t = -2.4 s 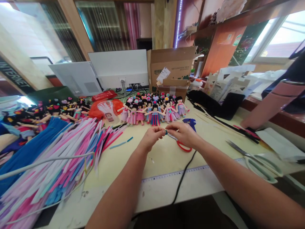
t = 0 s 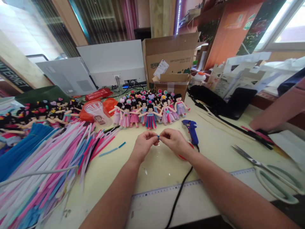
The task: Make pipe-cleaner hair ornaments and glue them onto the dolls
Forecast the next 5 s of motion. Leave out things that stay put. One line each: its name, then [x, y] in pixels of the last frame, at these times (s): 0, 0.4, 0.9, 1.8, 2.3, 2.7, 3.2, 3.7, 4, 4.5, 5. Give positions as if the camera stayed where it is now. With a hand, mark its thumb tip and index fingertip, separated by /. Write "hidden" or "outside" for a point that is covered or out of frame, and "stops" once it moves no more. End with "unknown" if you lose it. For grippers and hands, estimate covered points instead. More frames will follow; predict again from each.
small blue pipe-cleaner ornament: [158, 137] [156, 136] [157, 135] [153, 134] [154, 135] [157, 136] [159, 138] [166, 143] [166, 143] [161, 140] [157, 140]
large white-handled scissors: [263, 170] [263, 170] [264, 167] [207, 174] [170, 162] [168, 158] [169, 159] [177, 167] [178, 167] [189, 171] [216, 172]
left hand: [159, 138]/[158, 137] [159, 139]/[157, 139] [155, 137]/[154, 137] [152, 135]/[150, 135] [153, 135]/[152, 136] [154, 138]/[154, 139] [156, 139]/[157, 141] [163, 146]/[164, 148] [164, 147]/[165, 149] [160, 143]/[160, 144] [157, 140]/[156, 140]
right hand: [160, 138]/[160, 140] [160, 139]/[159, 140] [253, 172]/[246, 164] [200, 178]/[193, 163] [161, 163]/[162, 156] [156, 158]/[161, 154] [156, 157]/[164, 157] [164, 163]/[172, 163] [165, 164]/[171, 164] [181, 172]/[183, 169] [216, 176]/[211, 164]

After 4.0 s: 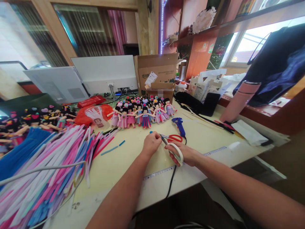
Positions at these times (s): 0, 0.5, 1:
small blue pipe-cleaner ornament: [161, 136] [156, 134] [154, 134]
large white-handled scissors: [172, 149] [180, 149] [199, 151]
left hand: [159, 139]/[160, 140] [155, 137]/[156, 138] [154, 133]/[153, 134]
right hand: [162, 147]/[166, 149] [174, 151]/[175, 151] [199, 154]/[195, 147]

